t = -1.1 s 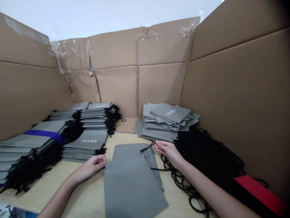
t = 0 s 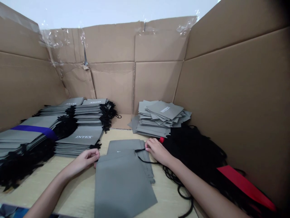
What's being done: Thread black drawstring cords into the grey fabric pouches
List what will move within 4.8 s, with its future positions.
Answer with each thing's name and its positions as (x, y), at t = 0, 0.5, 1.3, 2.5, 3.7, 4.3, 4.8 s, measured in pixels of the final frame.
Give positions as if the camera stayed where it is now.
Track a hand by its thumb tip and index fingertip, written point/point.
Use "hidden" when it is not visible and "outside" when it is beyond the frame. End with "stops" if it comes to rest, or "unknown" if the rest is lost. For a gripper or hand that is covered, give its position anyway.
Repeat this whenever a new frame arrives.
grey INTEX fabric pouch: (122, 186) (121, 182) (119, 186) (119, 189) (133, 185) (125, 191) (130, 188)
black drawstring cord: (140, 150) (141, 148) (145, 145) (144, 143) (140, 143) (143, 150) (140, 143)
left hand: (103, 155)/(98, 161) (107, 154)/(108, 150) (140, 146)/(136, 154) (139, 146)/(141, 153) (138, 140)/(140, 147) (142, 154)/(140, 157) (139, 142)/(135, 152)
right hand: (146, 148)/(146, 149) (148, 143)/(146, 145) (154, 141)/(151, 141) (153, 136)/(154, 137) (147, 146)/(141, 150) (142, 147)/(144, 149) (140, 145)/(138, 148)

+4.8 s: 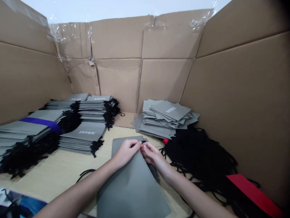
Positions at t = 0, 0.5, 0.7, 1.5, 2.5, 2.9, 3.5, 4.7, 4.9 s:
grey INTEX fabric pouch: (131, 188) (132, 188) (136, 188) (150, 188) (140, 190) (134, 195) (133, 195) (139, 191) (139, 191)
black drawstring cord: (144, 142) (145, 143) (145, 144) (146, 144) (145, 150) (143, 154) (143, 155) (141, 146) (141, 146)
left hand: (142, 142)/(138, 152) (144, 142)/(140, 151) (144, 142)/(141, 151) (146, 143)/(146, 150) (145, 149)/(144, 149) (144, 156)/(143, 155) (143, 158)/(143, 156) (140, 147)/(138, 147) (139, 147)/(138, 147)
right hand: (143, 144)/(142, 148) (140, 151)/(140, 147) (141, 148)/(142, 147) (149, 148)/(144, 146) (150, 152)/(142, 151) (148, 158)/(142, 159) (147, 159)/(143, 162) (143, 146)/(143, 146) (143, 147)/(143, 146)

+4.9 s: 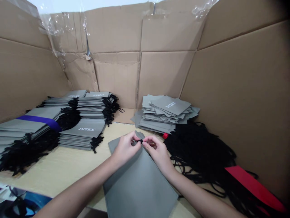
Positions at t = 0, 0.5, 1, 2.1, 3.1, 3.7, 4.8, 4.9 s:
grey INTEX fabric pouch: (139, 185) (139, 187) (139, 186) (136, 188) (130, 187) stops
left hand: (139, 142)/(137, 143) (139, 144)/(137, 144) (144, 140)/(138, 140) (142, 147)/(143, 150) (143, 146)/(139, 148) (140, 144)/(142, 146) (142, 144)/(139, 150) (142, 144)/(138, 149)
right hand: (143, 142)/(143, 142) (143, 143)/(143, 144) (146, 139)/(145, 137) (146, 142)/(144, 143) (145, 140)/(146, 143) (148, 135)/(147, 140) (142, 147)/(139, 143) (142, 147)/(140, 145)

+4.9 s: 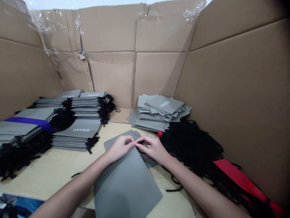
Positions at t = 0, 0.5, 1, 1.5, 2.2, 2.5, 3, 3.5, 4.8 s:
grey INTEX fabric pouch: (127, 183) (120, 185) (118, 184) (120, 184) (116, 186) (116, 185) (113, 183) (114, 181) (115, 179)
left hand: (137, 142)/(134, 148) (136, 143)/(131, 148) (137, 140)/(136, 147) (139, 143)/(136, 150) (136, 146)/(130, 152) (137, 146)/(131, 153) (139, 147)/(129, 152) (135, 142)/(133, 149) (135, 143)/(133, 150)
right hand: (137, 145)/(135, 143) (140, 145)/(140, 144) (145, 133)/(140, 135) (140, 136)/(147, 148) (136, 149)/(137, 145) (138, 150)/(137, 151) (139, 149)/(137, 145) (137, 142)/(139, 153) (141, 135)/(143, 150)

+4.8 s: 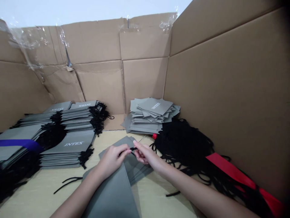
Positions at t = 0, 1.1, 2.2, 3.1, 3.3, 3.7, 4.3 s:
grey INTEX fabric pouch: (111, 194) (111, 195) (114, 198) (107, 188) (91, 183) (80, 169) (94, 175)
black drawstring cord: (133, 150) (133, 147) (133, 150) (121, 139) (113, 126) (127, 183) (129, 150)
left hand: (129, 150)/(128, 157) (128, 150)/(129, 151) (128, 152)/(125, 156) (121, 142)/(123, 146) (114, 131)/(115, 136) (96, 119)/(96, 130) (89, 128)/(91, 137)
right hand: (134, 141)/(138, 156) (141, 134)/(141, 147) (137, 143)/(143, 151) (131, 148)/(132, 157) (127, 159)/(122, 152) (125, 161)/(119, 185) (131, 147)/(133, 154)

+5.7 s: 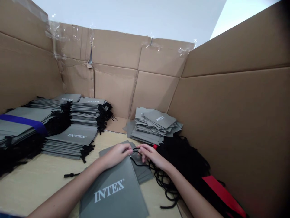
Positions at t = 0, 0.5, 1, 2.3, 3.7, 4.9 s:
grey INTEX fabric pouch: (111, 190) (108, 190) (107, 190) (108, 191) (114, 192) (126, 193)
left hand: (133, 150)/(131, 155) (134, 152)/(131, 157) (133, 154)/(131, 159) (131, 154)/(130, 160) (137, 158)/(134, 163) (136, 153)/(136, 155)
right hand: (140, 148)/(138, 151) (143, 149)/(144, 155) (142, 151)/(138, 149) (142, 149)/(142, 149) (138, 150)/(141, 158) (137, 155)/(136, 155)

